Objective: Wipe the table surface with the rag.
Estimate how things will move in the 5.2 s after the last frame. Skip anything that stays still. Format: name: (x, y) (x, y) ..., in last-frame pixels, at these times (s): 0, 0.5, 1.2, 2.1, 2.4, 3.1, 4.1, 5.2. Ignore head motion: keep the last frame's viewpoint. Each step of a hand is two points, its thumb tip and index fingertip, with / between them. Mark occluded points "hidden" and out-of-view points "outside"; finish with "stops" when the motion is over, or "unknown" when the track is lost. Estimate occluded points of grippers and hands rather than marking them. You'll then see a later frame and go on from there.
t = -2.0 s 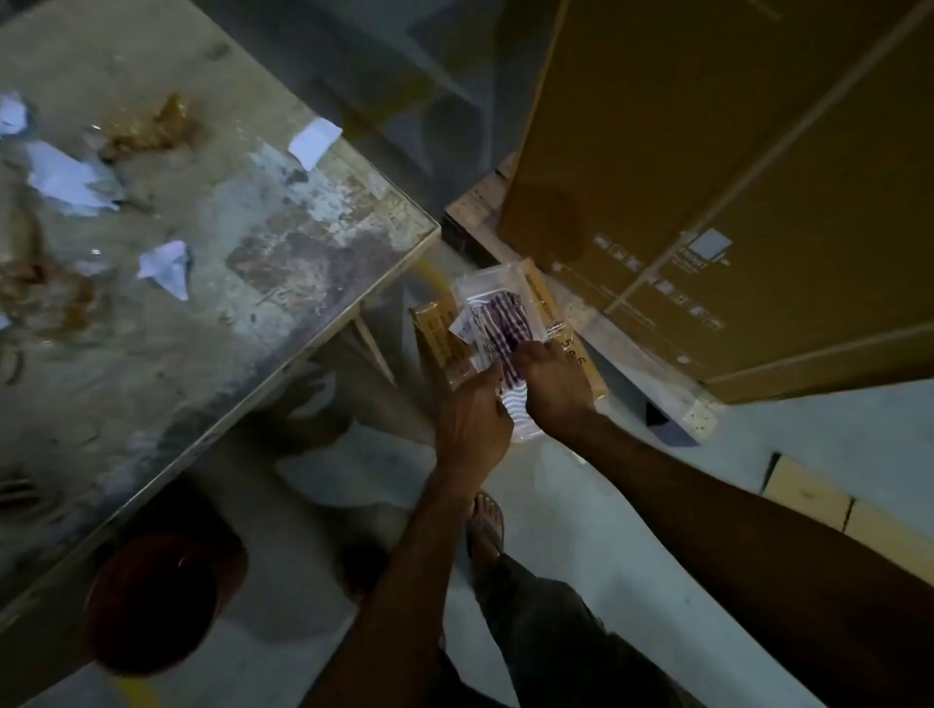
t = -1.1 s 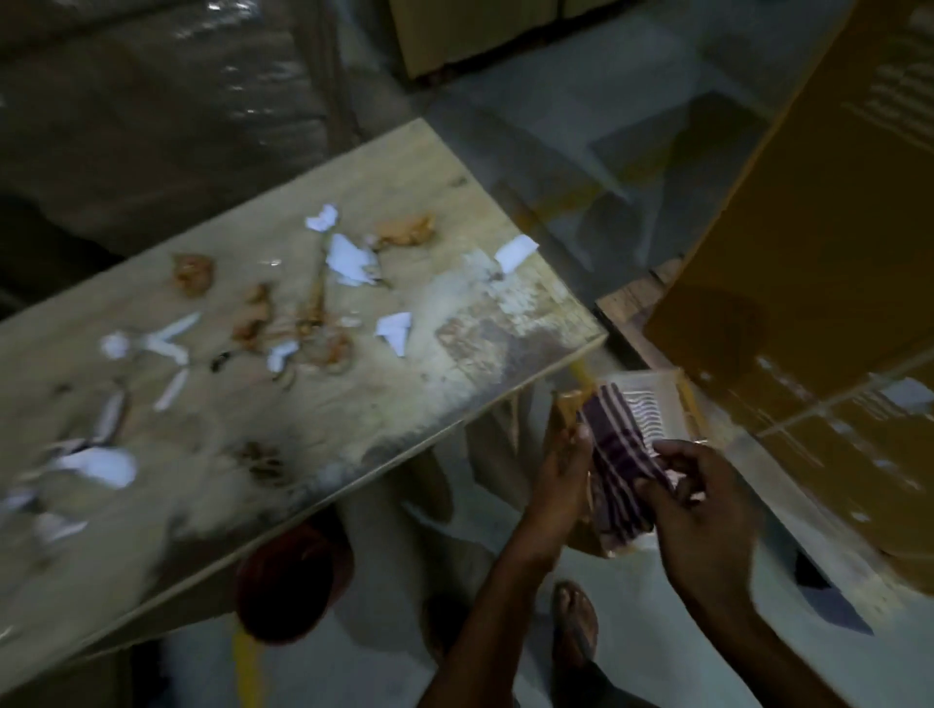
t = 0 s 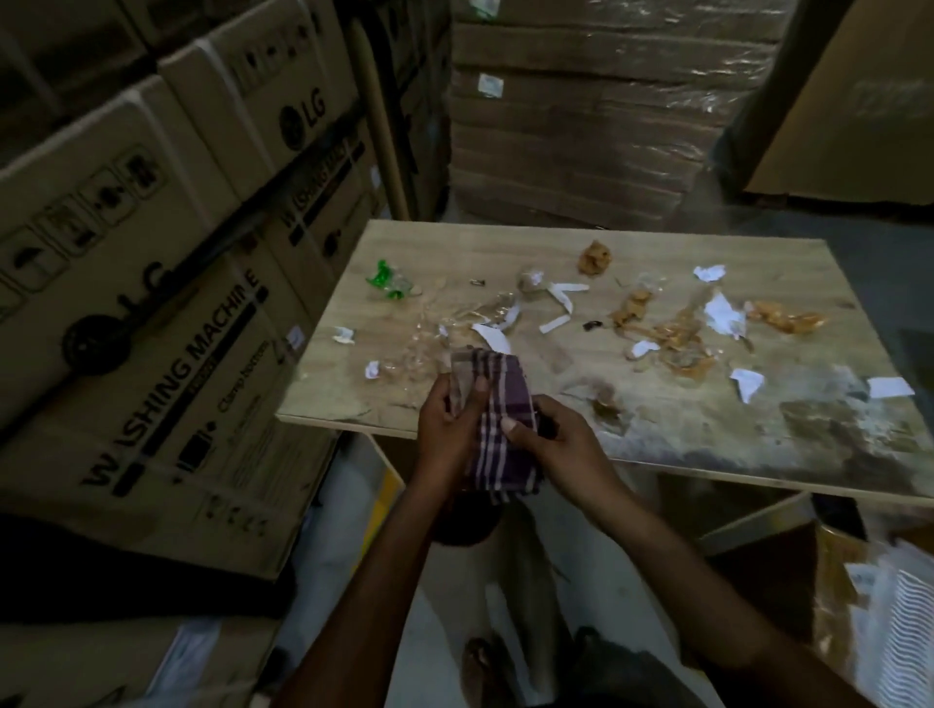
checked rag: (496, 423) (368, 394) (329, 347) (356, 277) (422, 266) (424, 316) (425, 286) (473, 308)
green plastic wrapper: (387, 279) (387, 279) (387, 279) (404, 273) (485, 271) (583, 254) stops
left hand: (483, 380)/(483, 374) (345, 372)/(353, 376) (293, 365)/(300, 365) (347, 325)/(346, 310) (351, 324)/(359, 301) (350, 332)/(362, 310) (387, 320)/(399, 309) (398, 293)/(411, 281)
right hand: (503, 416)/(501, 405) (385, 385)/(392, 349) (331, 375)/(323, 347) (351, 300)/(356, 272) (411, 289)/(424, 257) (429, 351)/(431, 307) (432, 312)/(430, 281) (460, 344)/(468, 309)

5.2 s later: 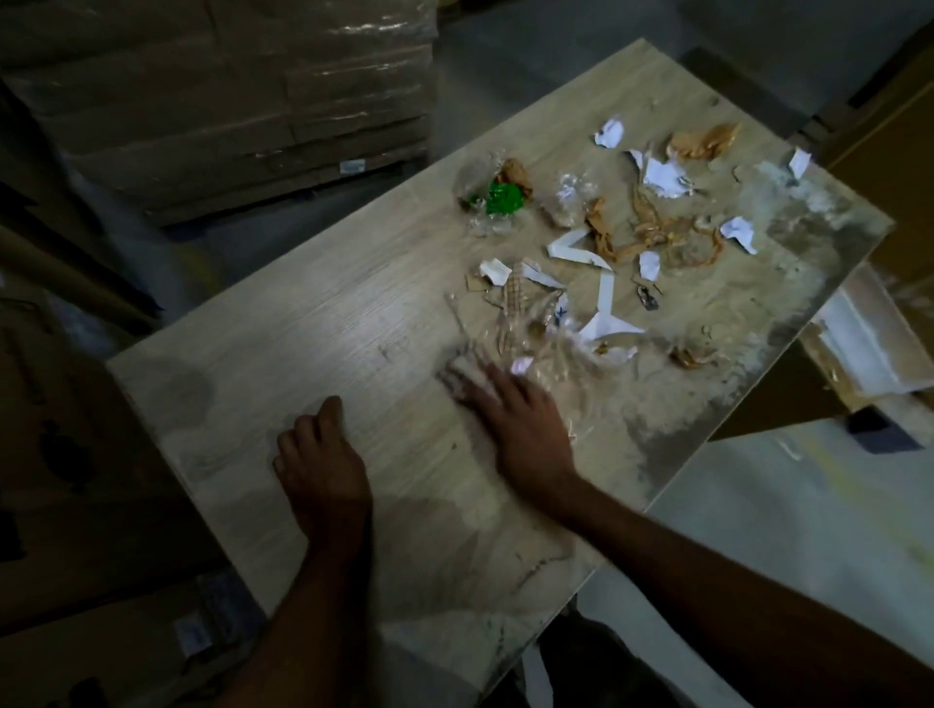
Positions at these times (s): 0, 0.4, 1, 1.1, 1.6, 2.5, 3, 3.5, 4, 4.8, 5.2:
checked rag: (467, 374) (525, 504) (616, 471) (597, 411) (684, 378) (731, 265) (690, 320) (764, 244) (855, 154) (738, 156) (748, 121)
orange crumpled tape piece: (702, 142) (702, 142) (702, 142) (702, 142) (702, 142) (702, 142) (702, 142) (702, 142) (702, 142) (726, 130) (734, 90)
pile of paper and plastic scraps: (591, 277) (610, 262) (610, 262) (610, 262) (606, 261) (613, 260) (598, 269) stops
left hand: (326, 441)/(325, 408) (402, 460)/(404, 424) (554, 491)/(540, 461) (585, 485)/(551, 463) (661, 470)/(643, 459) (758, 364)/(744, 364) (743, 392)/(752, 388) (773, 357)/(765, 354) (791, 298)/(791, 282) (779, 261)/(770, 258) (774, 255)/(768, 257)
right hand: (500, 432)/(465, 382) (568, 532)/(529, 505) (686, 475)/(624, 465) (637, 422)/(602, 402) (729, 405)/(694, 382) (776, 299)/(746, 261) (726, 328)/(700, 311) (784, 293)/(765, 247) (876, 191)/(865, 155) (755, 196)/(736, 158) (778, 144)/(761, 119)

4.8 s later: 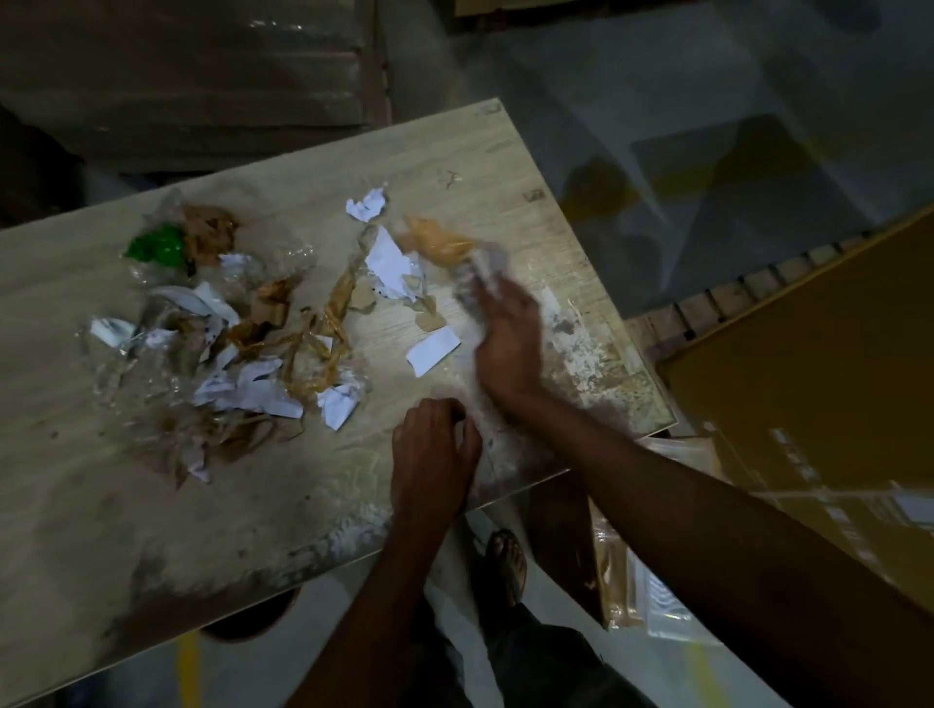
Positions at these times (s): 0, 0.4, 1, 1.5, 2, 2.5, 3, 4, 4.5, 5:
checked rag: (483, 276) (477, 238) (480, 165) (418, 113) (313, 185) (268, 194) (144, 164) (209, 247) (50, 345) (135, 244)
green plastic wrapper: (158, 245) (158, 245) (158, 245) (158, 245) (158, 245) (158, 245) (158, 245) (167, 321) (118, 348) (173, 373)
orange crumpled tape piece: (439, 242) (353, 202) (353, 202) (353, 202) (339, 238) (341, 308) stops
pile of paper and plastic scraps: (248, 358) (248, 358) (248, 358) (248, 358) (248, 358) (248, 358) (232, 364) (273, 410) (239, 442) (237, 449)
left hand: (468, 424)/(458, 418) (469, 415)/(459, 415) (489, 338)/(478, 343) (487, 321)/(468, 288) (485, 323)/(475, 304) (431, 417)/(434, 394) (254, 427)/(226, 419) (152, 465)/(141, 446) (70, 513)/(62, 498) (98, 510)/(81, 486)
right hand: (497, 331)/(481, 278) (505, 278)/(501, 240) (496, 220)/(487, 169) (414, 159)/(405, 138) (333, 218)/(309, 189) (298, 226)/(278, 195) (199, 189)/(169, 152) (248, 258)/(210, 233) (97, 354)/(54, 323) (159, 264)/(153, 233)

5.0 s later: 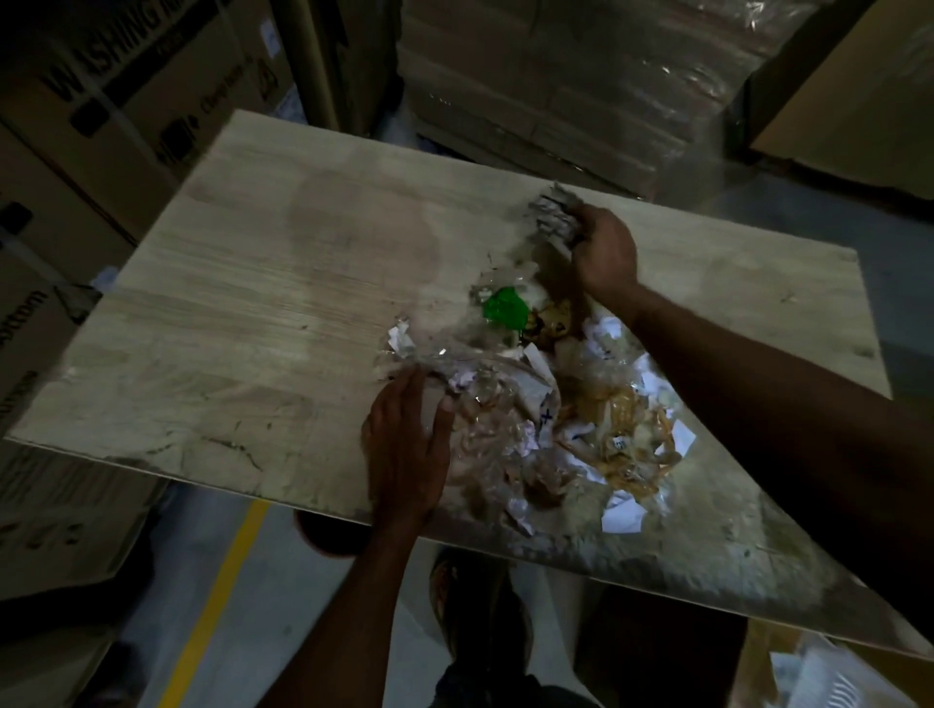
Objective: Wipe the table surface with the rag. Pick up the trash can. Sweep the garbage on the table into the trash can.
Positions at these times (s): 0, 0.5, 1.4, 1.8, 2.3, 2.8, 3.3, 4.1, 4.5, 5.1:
checked rag: (556, 219) (508, 264) (701, 348) (385, 537) (361, 575) (352, 539) (359, 572) (466, 674) (677, 509) (492, 492)
red plastic trash can: (331, 533) (331, 533) (331, 533) (331, 533) (331, 533) (343, 506) (297, 607) outside outside (498, 690)
pile of paper and plastic scraps: (540, 416) (544, 424) (536, 460) (536, 460) (536, 460) (536, 460) (536, 460) (536, 460) (565, 455) (565, 447)
left hand: (442, 400)/(419, 371) (446, 405)/(425, 386) (408, 469)/(404, 454) (300, 534)/(297, 533) (309, 568)/(290, 578) (340, 541)/(336, 551) (319, 571)/(312, 561) (357, 681)/(352, 692) (468, 661)/(466, 686) (409, 635)/(402, 648)
right hand: (568, 243)/(566, 217) (546, 274)/(525, 245) (716, 394)/(725, 337) (416, 574)/(383, 530) (374, 572)/(350, 566) (357, 542)/(353, 525) (357, 573)/(349, 555) (495, 670)/(478, 633) (698, 541)/(679, 509) (517, 545)/(491, 508)

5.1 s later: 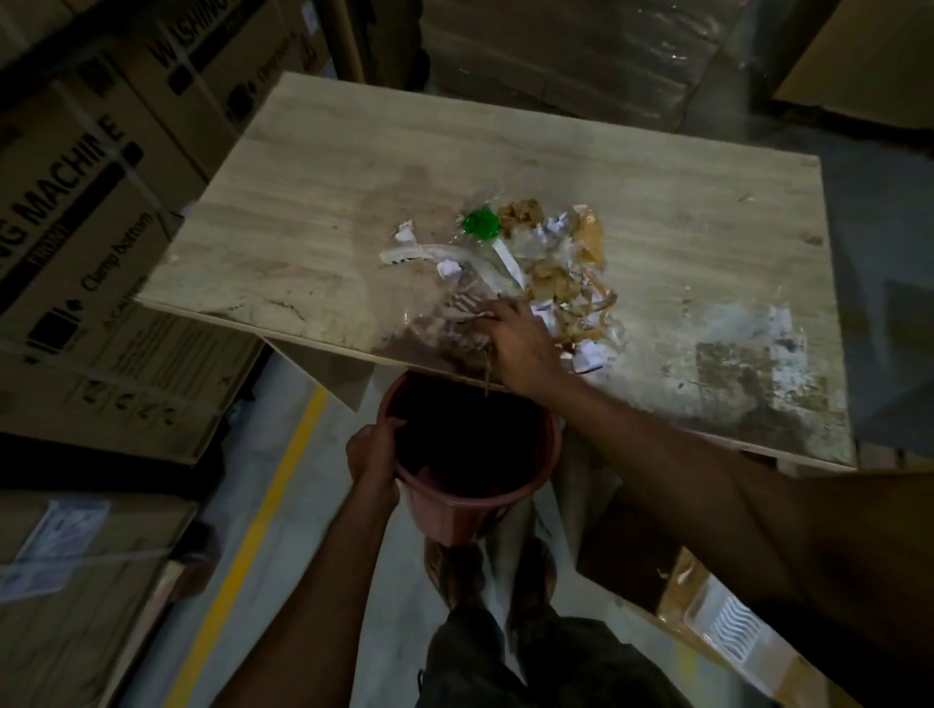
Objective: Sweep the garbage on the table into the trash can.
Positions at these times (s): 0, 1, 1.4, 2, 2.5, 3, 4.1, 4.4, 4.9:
checked rag: (467, 318) (507, 300) (435, 359) (652, 304) (515, 397) (520, 320) (510, 316) (598, 312) (604, 290)
red plastic trash can: (467, 445) (473, 441) (458, 442) (507, 450) (500, 450) (502, 440) (494, 438) (503, 438) (526, 441)
pile of paper and plastic scraps: (525, 292) (492, 310) (534, 309) (535, 302) (530, 316) (509, 301) (498, 277) (435, 263) (435, 263)
left hand: (407, 418)/(402, 428) (406, 422)/(405, 424) (400, 422)/(397, 433) (447, 435)/(444, 442) (451, 432)/(448, 440) (440, 433)/(436, 439) (436, 428)/(434, 431) (445, 429)/(442, 430) (467, 434)/(466, 437)
right hand: (484, 353)/(468, 335) (527, 311)/(521, 294) (465, 407)/(441, 383) (645, 340)/(657, 313) (538, 460)/(510, 414) (557, 331)/(540, 303) (536, 336)/(516, 310) (621, 355)/(607, 328) (626, 333)/(627, 298)

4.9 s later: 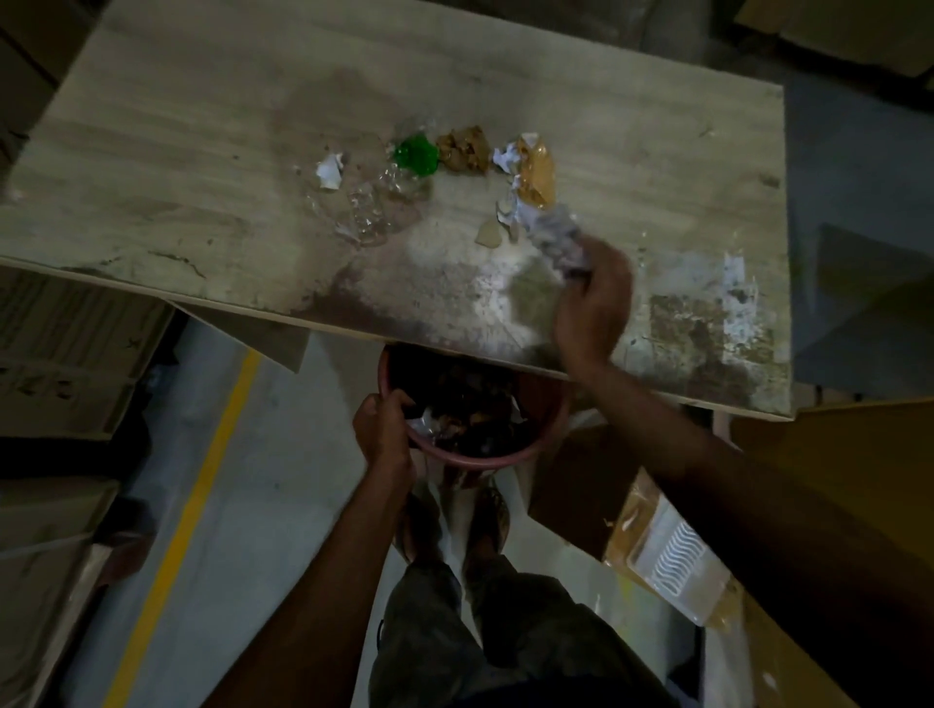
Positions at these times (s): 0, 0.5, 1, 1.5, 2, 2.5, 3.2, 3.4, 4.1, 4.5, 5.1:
checked rag: (556, 239) (503, 160) (448, 309) (431, 333) (534, 324) (603, 261) (457, 285) (500, 138) (306, 235) (274, 341) (431, 151)
red plastic trash can: (473, 407) (470, 406) (436, 402) (435, 407) (456, 409) (459, 404) (400, 391) (385, 384) (346, 376) (331, 400) (334, 383)
orange crumpled tape piece: (536, 174) (518, 198) (454, 294) (411, 360) (374, 414) stops
pile of paper and plastic scraps: (423, 204) (423, 204) (423, 204) (423, 204) (423, 204) (423, 204) (423, 204) (423, 204) (296, 278) (259, 292) (272, 290)
left hand: (408, 403)/(406, 408) (401, 406)/(394, 414) (382, 405)/(378, 412) (383, 413)/(380, 420) (407, 421)/(405, 423) (402, 413)/(397, 422) (352, 398)/(339, 408) (333, 393)/(321, 408) (290, 388)/(276, 408) (281, 401)/(274, 414) (283, 406)/(269, 423)
right hand: (579, 288)/(582, 248) (514, 188)/(511, 181) (462, 350)/(447, 320) (479, 359)/(449, 316) (571, 384)/(541, 328) (620, 289)/(622, 268) (470, 318)/(463, 294) (504, 179)/(516, 164) (326, 283)/(305, 257) (311, 355)/(290, 337) (417, 176)/(421, 149)

